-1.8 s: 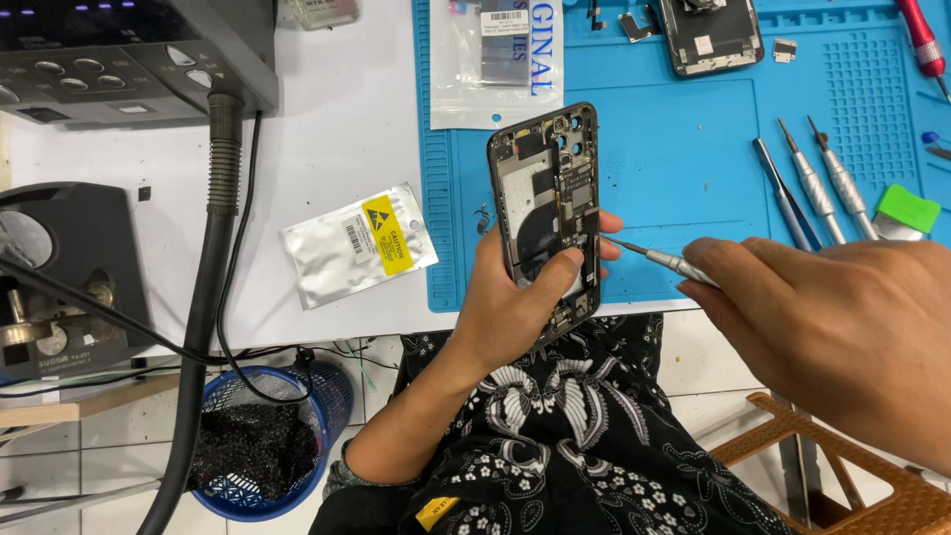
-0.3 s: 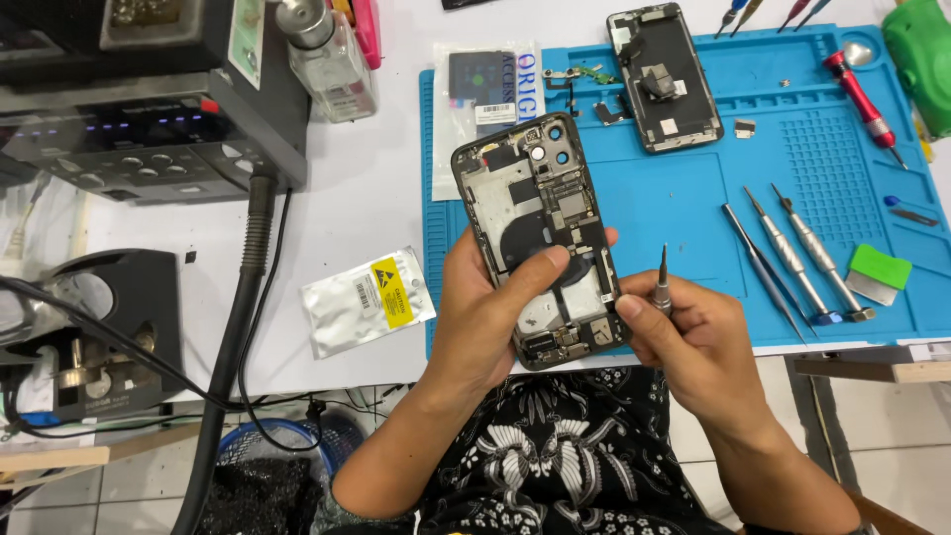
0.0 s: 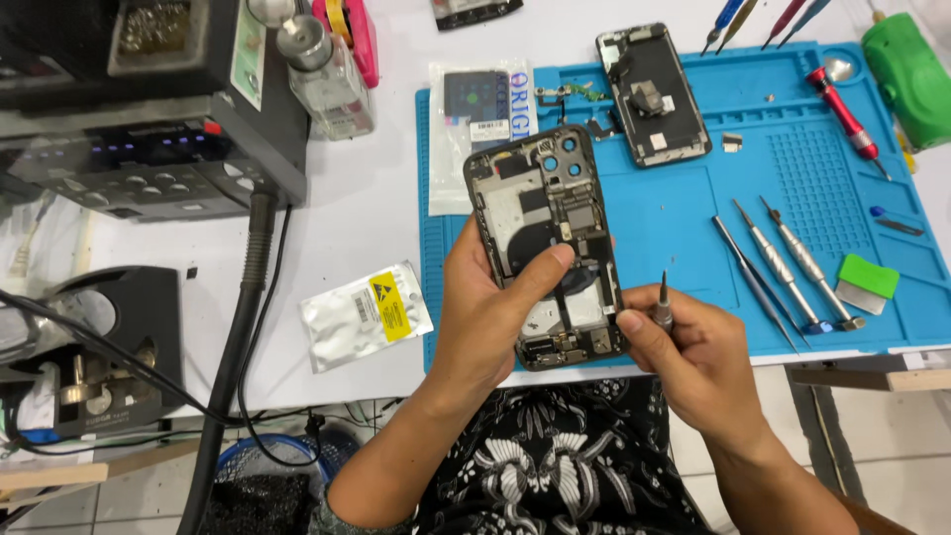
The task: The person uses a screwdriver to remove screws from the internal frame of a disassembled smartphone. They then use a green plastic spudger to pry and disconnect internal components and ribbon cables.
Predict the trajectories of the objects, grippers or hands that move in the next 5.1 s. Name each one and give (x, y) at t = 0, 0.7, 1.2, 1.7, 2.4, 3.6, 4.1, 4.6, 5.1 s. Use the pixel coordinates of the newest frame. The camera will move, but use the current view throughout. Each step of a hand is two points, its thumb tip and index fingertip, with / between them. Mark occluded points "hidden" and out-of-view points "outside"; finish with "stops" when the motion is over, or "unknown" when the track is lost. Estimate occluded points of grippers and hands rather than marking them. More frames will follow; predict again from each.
open smartphone chassis: (548, 245) (545, 245) (564, 251) (574, 253) (584, 250) (588, 243) (591, 246) (589, 246) (574, 247)
silver screwdriver with green cap: (663, 315) (657, 314) (677, 247) (670, 230) (679, 237) (685, 247) (684, 247) (679, 262) (676, 245)
left hand: (566, 247)/(541, 204) (585, 237)/(557, 204) (579, 243)/(565, 213) (568, 249)/(538, 189) (602, 273)/(603, 259) (593, 274)/(601, 265) (589, 276)/(606, 272) (591, 277)/(605, 268) (574, 285)/(498, 155)
right hand: (627, 314)/(616, 324) (617, 314)/(618, 327) (622, 245)/(626, 251) (626, 239)/(629, 245) (639, 242)/(639, 246) (655, 255)/(643, 246) (649, 252)/(643, 245) (637, 250)/(641, 264) (629, 245)/(632, 247)

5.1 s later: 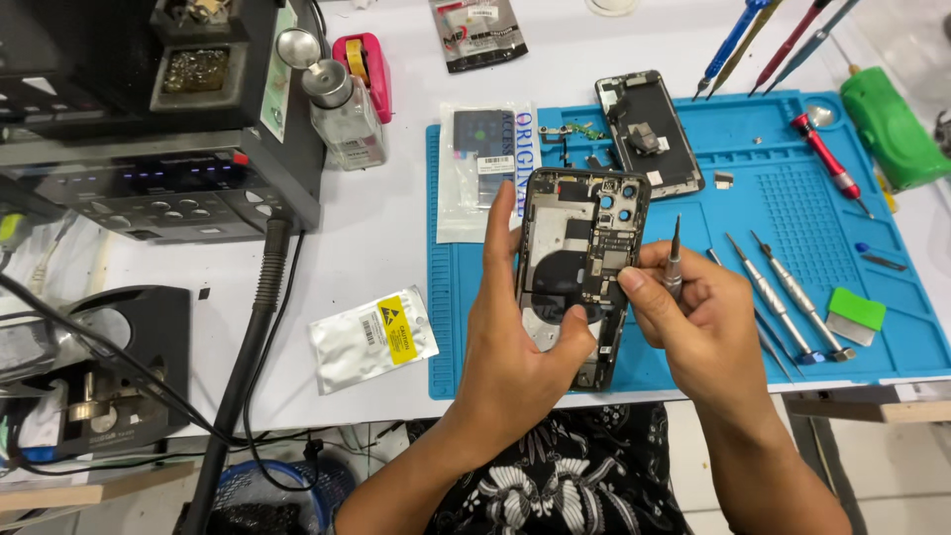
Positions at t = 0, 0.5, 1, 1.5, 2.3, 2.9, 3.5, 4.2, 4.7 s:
open smartphone chassis: (576, 276) (540, 328) (538, 339) (537, 340) (552, 318) (551, 321) (555, 316) (568, 314) (564, 315)
silver screwdriver with green cap: (673, 276) (630, 322) (630, 341) (630, 350) (650, 341) (653, 349) (670, 339) (685, 342) (681, 343)
left hand: (577, 313)/(508, 191) (562, 330)/(541, 278) (561, 337)/(542, 292) (561, 346)/(526, 299) (570, 326)/(535, 276) (583, 326)/(535, 283) (570, 310)/(538, 269) (584, 336)/(556, 272) (582, 329)/(549, 269)
right hand: (628, 275)/(631, 277) (587, 321)/(598, 331) (586, 337)/(589, 350) (595, 342)/(592, 349) (610, 327)/(600, 306) (615, 327)/(602, 319) (619, 322)/(612, 302) (629, 323)/(627, 302) (626, 318)/(621, 299)

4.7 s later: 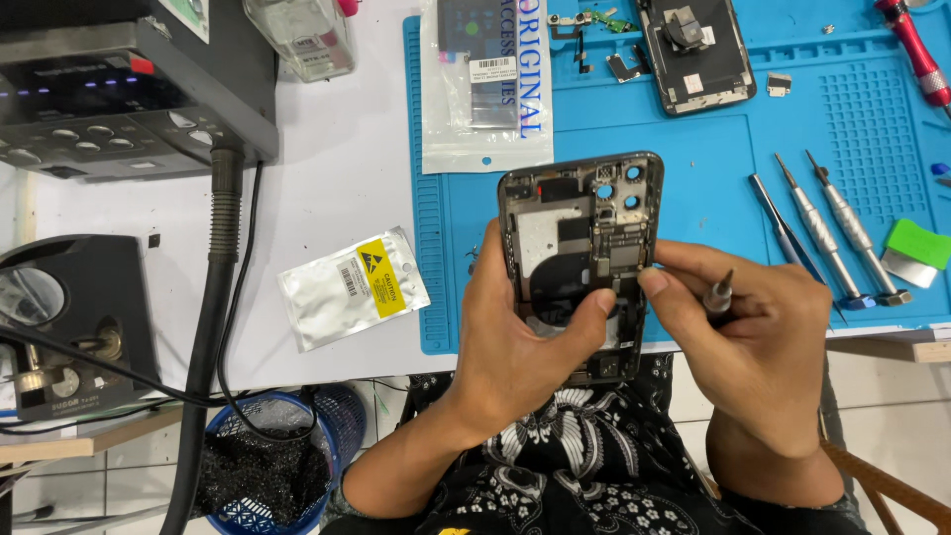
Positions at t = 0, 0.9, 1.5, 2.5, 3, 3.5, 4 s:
open smartphone chassis: (580, 267) (555, 240) (566, 238) (604, 217) (617, 205) (568, 243) (548, 230)
silver screwdriver with green cap: (719, 300) (702, 309) (707, 316) (721, 284) (712, 289) (668, 304) (698, 294)
left hand: (604, 290)/(563, 213) (618, 280)/(532, 192) (616, 296)/(544, 200) (596, 262)/(520, 149) (625, 302)/(527, 137) (612, 304)/(549, 206) (598, 288)/(530, 203)
right hand: (654, 269)/(648, 246) (632, 303)/(629, 285) (637, 288)/(635, 294) (652, 265)/(645, 304) (644, 271)/(630, 314) (610, 290)/(607, 336) (665, 307)/(643, 247)

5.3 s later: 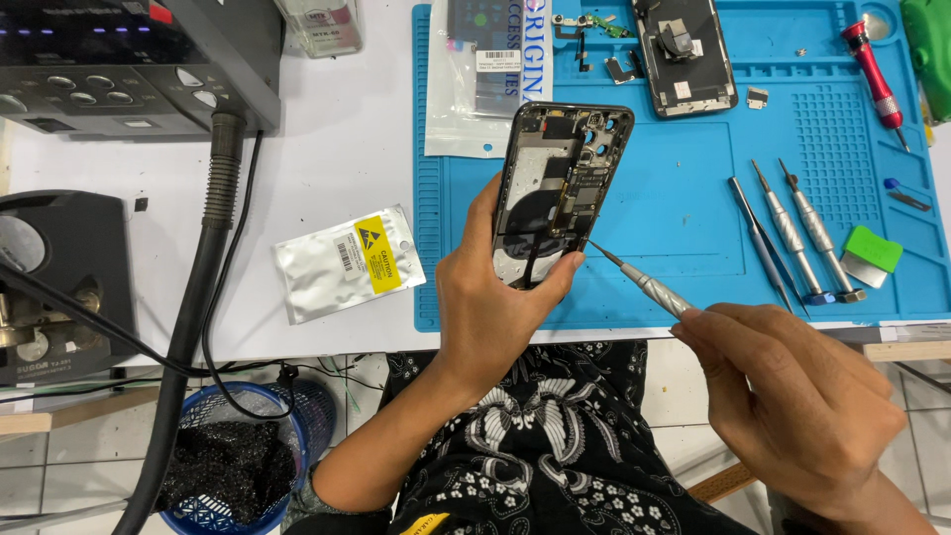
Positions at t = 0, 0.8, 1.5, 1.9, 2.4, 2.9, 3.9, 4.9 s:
open smartphone chassis: (554, 199) (555, 208) (571, 215) (581, 218) (581, 221) (584, 223) (585, 224) (548, 205)
silver screwdriver with green cap: (676, 305) (728, 292) (706, 285) (710, 280) (707, 281) (710, 281) (706, 280) (704, 317)
left hand: (578, 255)/(512, 172) (568, 244)/(498, 151) (565, 249)/(563, 248) (567, 256)/(566, 258) (567, 259)/(562, 266) (572, 263)/(566, 266) (575, 271)/(566, 269) (573, 250)/(542, 234)
right hand: (694, 321)/(687, 326) (743, 285)/(758, 283) (718, 278)/(734, 282) (725, 271)/(737, 272) (722, 272)/(734, 273) (731, 272)/(732, 269) (724, 280)/(734, 273) (732, 318)/(720, 340)

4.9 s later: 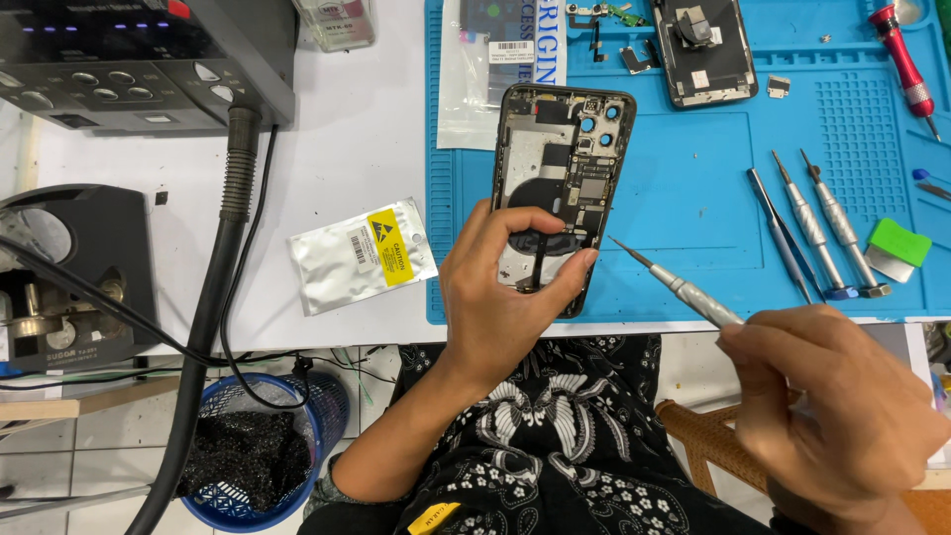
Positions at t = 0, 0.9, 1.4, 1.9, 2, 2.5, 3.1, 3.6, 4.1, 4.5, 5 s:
open smartphone chassis: (557, 199) (559, 195) (560, 195) (567, 194) (569, 193) (565, 193) (566, 193) (571, 197) (565, 194) (571, 193) (601, 209)
silver screwdriver with green cap: (716, 312) (690, 304) (689, 301) (695, 294) (697, 293) (702, 294) (695, 291) (692, 295) (703, 290) (836, 282) (710, 293)
left hand: (583, 245)/(551, 228) (580, 243)/(551, 226) (579, 240)/(553, 226) (582, 239)/(564, 233) (581, 239)/(564, 232) (581, 237)/(562, 231) (585, 239)/(565, 229) (550, 265)/(568, 229) (549, 253)/(561, 224) (581, 247)/(529, 163) (619, 257)/(523, 151)
right hand: (746, 314)/(733, 336) (713, 309)/(706, 322) (708, 311)/(705, 318) (700, 305)/(708, 294) (702, 306)/(716, 292) (695, 300)/(721, 289) (693, 308)/(720, 302) (682, 310)/(704, 292) (688, 309)/(709, 272) (879, 268)/(819, 288) (631, 291)/(626, 280)

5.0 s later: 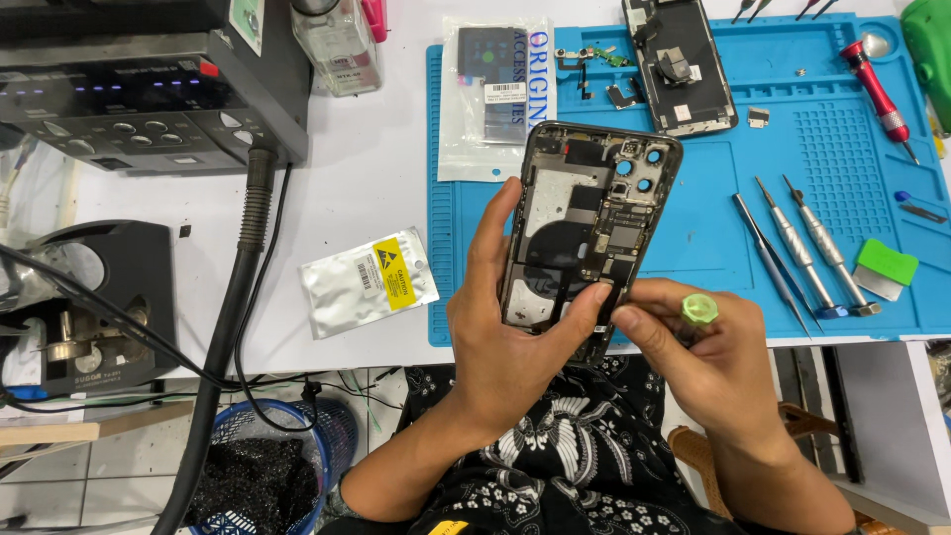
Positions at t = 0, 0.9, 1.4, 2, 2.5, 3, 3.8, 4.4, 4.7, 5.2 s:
open smartphone chassis: (587, 239) (592, 243) (595, 258) (585, 279) (547, 273) (505, 252) (536, 257) (533, 267) (544, 277) (603, 443)
silver screwdriver with green cap: (695, 317) (706, 337) (716, 344) (714, 296) (713, 294) outside (721, 72) (743, 40) (875, 76) outside
phone camera module: (672, 65) (672, 65) (672, 65) (672, 65) (672, 65) (672, 65) (680, 63) (693, 44) (743, 79) (808, 122)
left hand: (602, 284)/(510, 189) (604, 304)/(506, 209) (581, 306)/(527, 210) (594, 309)/(550, 265) (568, 297)/(526, 251) (532, 272)/(483, 231) (547, 276)/(522, 235) (545, 285)/(521, 242) (553, 318)/(528, 274) (587, 446)/(578, 437)
right hand: (620, 315)/(615, 305) (622, 330)/(618, 320) (628, 334)/(638, 342) (622, 306)/(627, 287) (622, 315)/(641, 303) outside (702, 85)/(704, 52) (742, 51)/(721, 35) (772, 81)/(780, 66) (843, 125)/(854, 111)

